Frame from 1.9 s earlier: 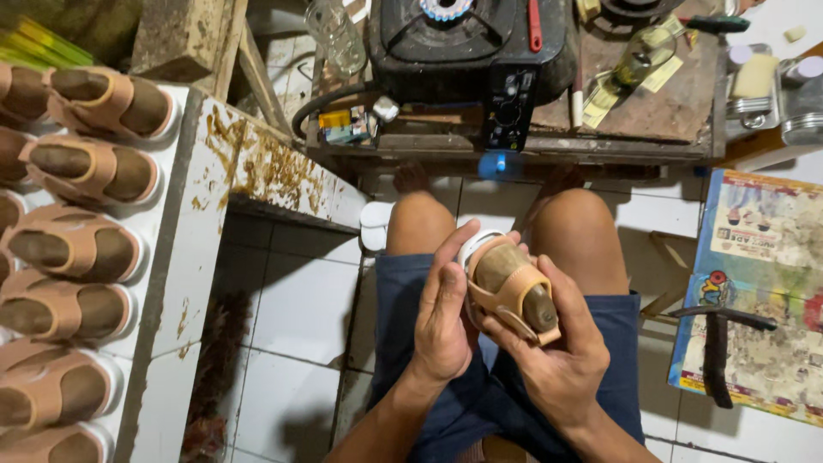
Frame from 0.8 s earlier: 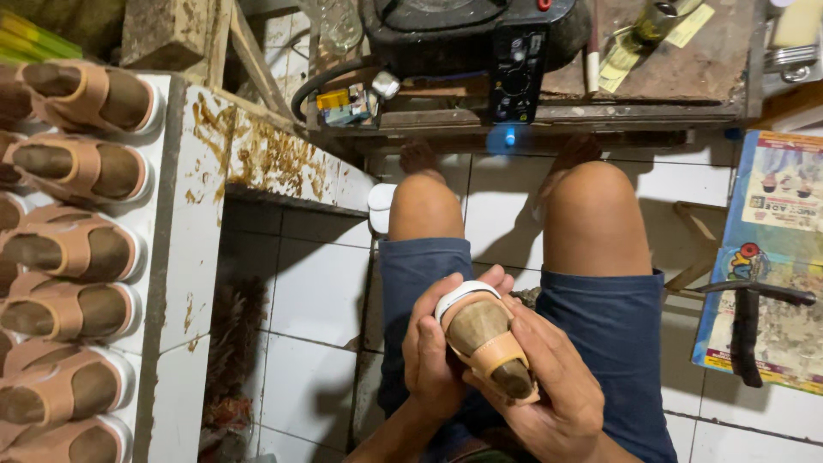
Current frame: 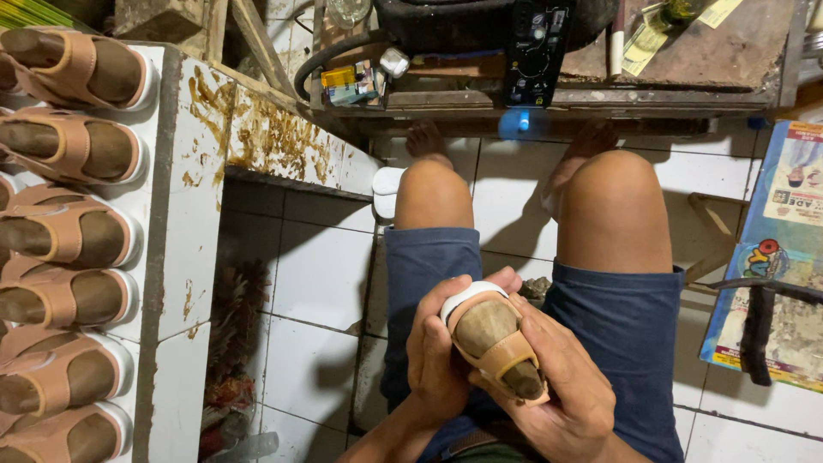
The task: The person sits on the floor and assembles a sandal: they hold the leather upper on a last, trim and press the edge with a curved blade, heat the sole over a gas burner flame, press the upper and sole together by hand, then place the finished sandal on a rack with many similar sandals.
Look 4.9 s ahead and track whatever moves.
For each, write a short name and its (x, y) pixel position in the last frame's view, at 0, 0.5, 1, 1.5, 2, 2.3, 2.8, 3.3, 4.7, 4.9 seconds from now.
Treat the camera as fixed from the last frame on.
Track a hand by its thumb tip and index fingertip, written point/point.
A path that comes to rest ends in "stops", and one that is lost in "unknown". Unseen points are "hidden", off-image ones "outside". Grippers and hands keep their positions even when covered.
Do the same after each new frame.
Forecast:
tan sandal with white sole on a last: (494, 341) (502, 341) (510, 350) (557, 389) (560, 418) (528, 404) (512, 405) (509, 409) (536, 196) (536, 204)
left hand: (429, 326)/(466, 281) (431, 330)/(470, 287) (451, 346)/(478, 301) (494, 402)/(528, 344) (517, 392)/(559, 361) (492, 365)/(525, 349) (470, 369)/(502, 363) (504, 420)/(509, 371) (565, 205)/(554, 156) (561, 209)/(553, 167)
right hand: (474, 374)/(525, 314) (478, 375)/(529, 308) (487, 380)/(528, 313) (586, 424)/(570, 386) (593, 454)/(593, 390) (539, 419)/(554, 362) (518, 421)/(532, 367) (515, 418)/(549, 348) (567, 214)/(580, 177) (570, 226)/(583, 189)

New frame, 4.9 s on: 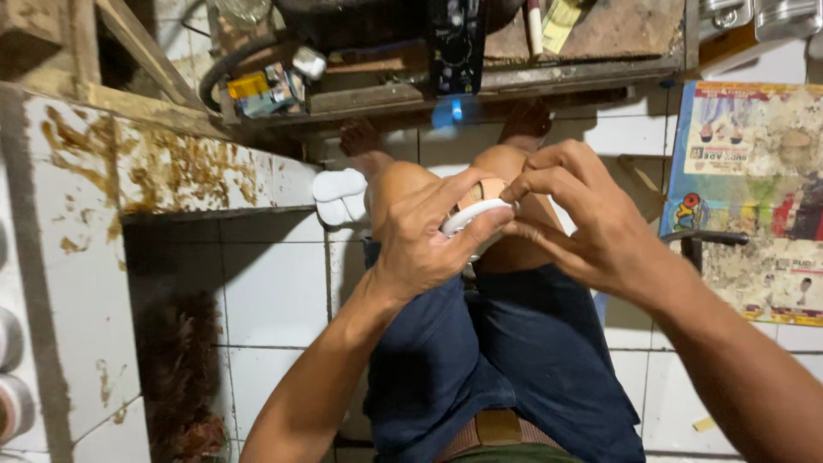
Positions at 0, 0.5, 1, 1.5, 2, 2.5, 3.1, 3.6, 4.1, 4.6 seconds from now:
tan sandal with white sole on a last: (477, 215) (481, 294) (467, 366) (478, 357) (525, 358) (540, 350) (535, 377) (534, 379) (524, 367) (504, 307)
dark metal cobbler's hammer: (692, 251) (692, 251) (692, 251) (692, 251) (692, 251) (693, 251) (618, 347) (609, 345) (632, 363) (634, 300)
left hand: (503, 217)/(488, 174) (485, 351)/(435, 260) (457, 375)/(465, 297) (488, 369)/(476, 299) (562, 394)/(518, 337) (594, 408)/(534, 345) (565, 416)/(545, 329) (560, 408)/(554, 339) (553, 396)/(542, 327) (482, 285)/(494, 241)
right hand: (515, 231)/(522, 194) (499, 337)/(477, 311) (515, 360)/(503, 300) (528, 340)/(510, 304) (577, 354)/(578, 308) (674, 256)/(694, 219) (582, 366)/(591, 309) (571, 368)/(569, 311) (587, 352)/(603, 324) (599, 290)/(562, 272)

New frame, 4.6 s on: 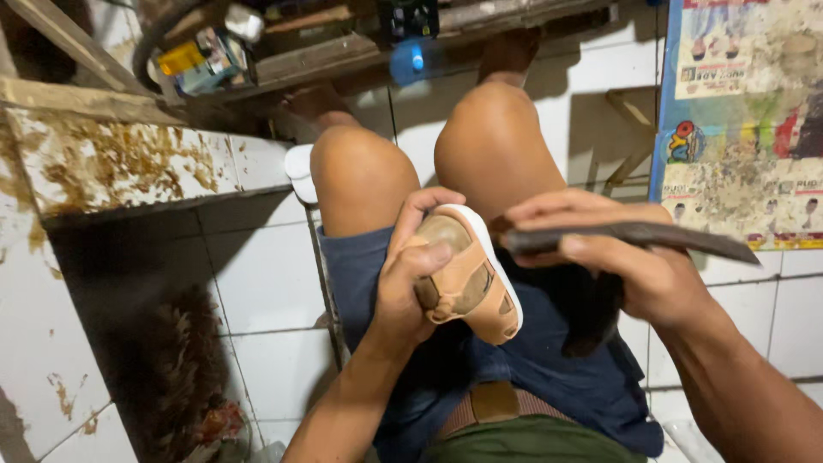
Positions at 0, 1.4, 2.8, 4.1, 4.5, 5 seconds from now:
tan sandal with white sole on a last: (468, 271) (469, 254) (506, 292) (455, 257) (454, 250) (450, 245)
dark metal cobbler's hammer: (615, 247) (608, 283) (585, 179) (605, 247) (596, 260) (609, 297)
left hand: (439, 250)/(453, 199) (438, 213)/(456, 188) (522, 321)/(496, 263) (446, 222)/(473, 223) (445, 216)/(469, 216) (431, 207)/(471, 215)
right hand: (569, 240)/(529, 226) (554, 299)/(529, 282) (552, 252)/(515, 255) (544, 274)/(519, 253) (536, 284)/(510, 259) (544, 304)/(525, 275)

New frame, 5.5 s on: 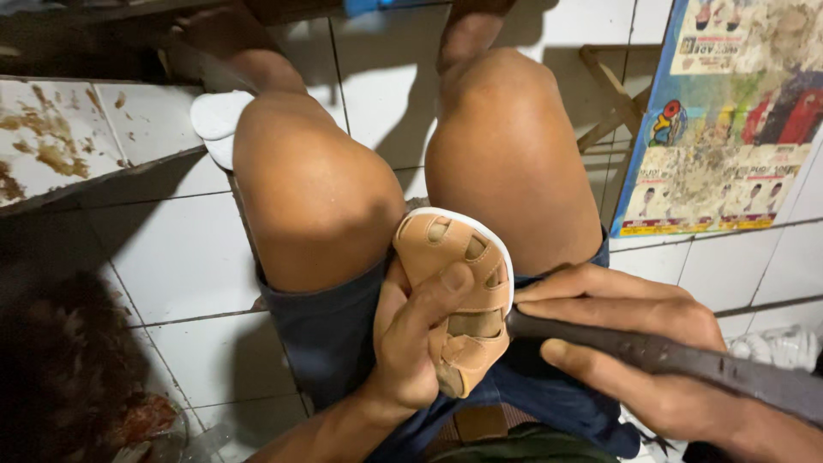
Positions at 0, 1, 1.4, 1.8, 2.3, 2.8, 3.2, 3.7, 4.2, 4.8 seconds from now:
tan sandal with white sole on a last: (455, 296) (466, 312) (477, 315) (493, 319) (485, 336) (506, 324) (508, 322) (471, 382) (412, 260) (416, 268)
dark metal cobbler's hammer: (656, 355) (677, 326) (673, 318) (708, 284) (700, 273) (720, 257) (730, 234) (802, 292) (679, 388) (669, 347)
left hand: (458, 272)/(474, 251) (485, 293)/(475, 254) (486, 287)/(482, 254) (524, 331)/(504, 287) (500, 303)/(499, 273) (543, 347)/(510, 290) (543, 347)/(516, 299) (459, 391)/(399, 265) (415, 268)/(315, 187) (466, 286)/(320, 210)
right hand: (557, 350)/(525, 308) (577, 320)/(553, 276) (584, 327)/(551, 285) (618, 311)/(569, 281) (613, 322)/(559, 293) (620, 308)/(566, 280) (626, 313)/(566, 296) (727, 319)/(627, 284) (625, 374)/(566, 304) (587, 344)/(545, 308)

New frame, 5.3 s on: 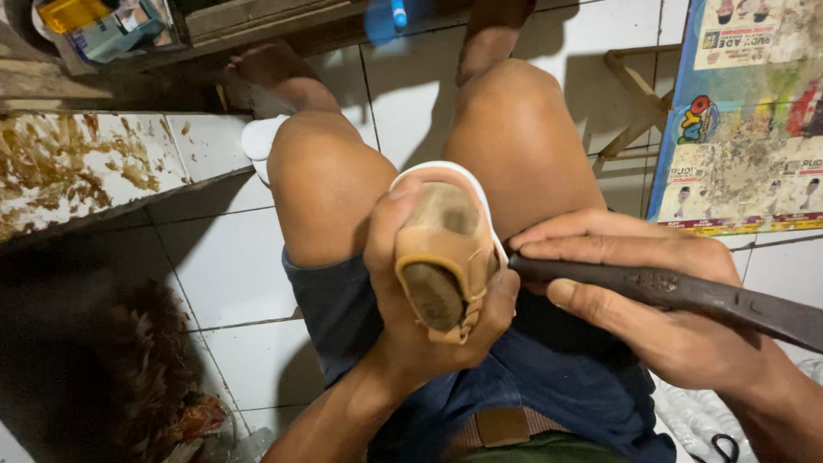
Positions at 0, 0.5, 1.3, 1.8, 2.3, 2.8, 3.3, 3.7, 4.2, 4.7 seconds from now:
tan sandal with white sole on a last: (445, 251) (461, 291) (448, 263) (447, 264) (446, 280) (461, 288) (573, 328) (602, 319) (646, 405) (612, 411)
dark metal cobbler's hammer: (656, 287) (705, 299) (650, 234) (647, 258) (650, 234) (682, 241) (706, 166) (742, 212) stops
left hand: (505, 276)/(397, 200) (450, 287)/(427, 192) (460, 267)/(452, 191) (463, 263)/(458, 187) (451, 283)/(451, 194) (490, 327)/(480, 206) (635, 443)/(573, 241) (694, 448)/(593, 227) outside/(675, 332) outside/(651, 373)
right hand: (563, 293)/(533, 256) (617, 311)/(577, 284) (553, 280)/(516, 260) (543, 273)/(511, 246) (569, 259)/(523, 236) (578, 261)/(543, 233) (685, 165)/(709, 138) (643, 399)/(690, 301) outside/(716, 298) outside/(608, 312)

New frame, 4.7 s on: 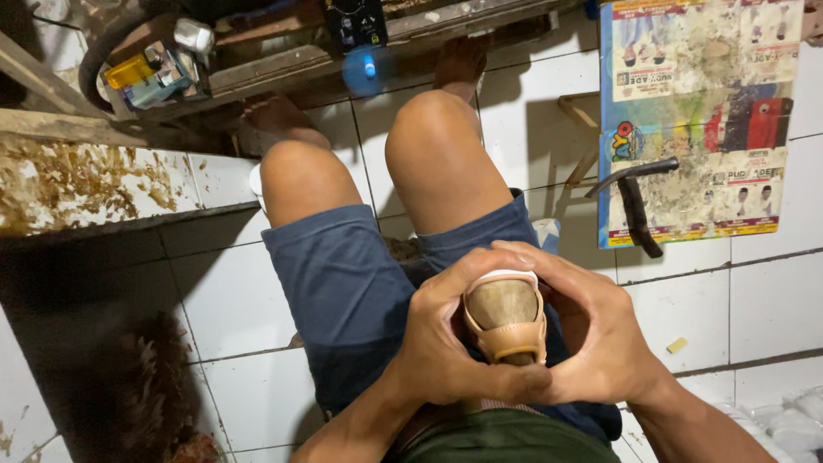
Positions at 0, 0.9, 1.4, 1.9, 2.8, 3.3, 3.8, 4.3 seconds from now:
tan sandal with white sole on a last: (504, 318) (488, 333) (513, 311) (530, 185) (513, 229) (496, 291) (500, 318) (523, 320)
left hand: (541, 382)/(523, 280) (523, 393)/(501, 302) (396, 254)/(415, 195) (548, 213)/(550, 144) (515, 254)/(528, 162) (510, 343)/(454, 230) (517, 369)/(432, 303) (511, 362)/(460, 266)
right hand: (521, 385)/(506, 252) (509, 404)/(489, 273) (505, 379)/(518, 323) (560, 181)/(576, 54) (584, 217)/(505, 179) (517, 308)/(554, 287) (524, 339)/(556, 311) (563, 346)/(553, 329)

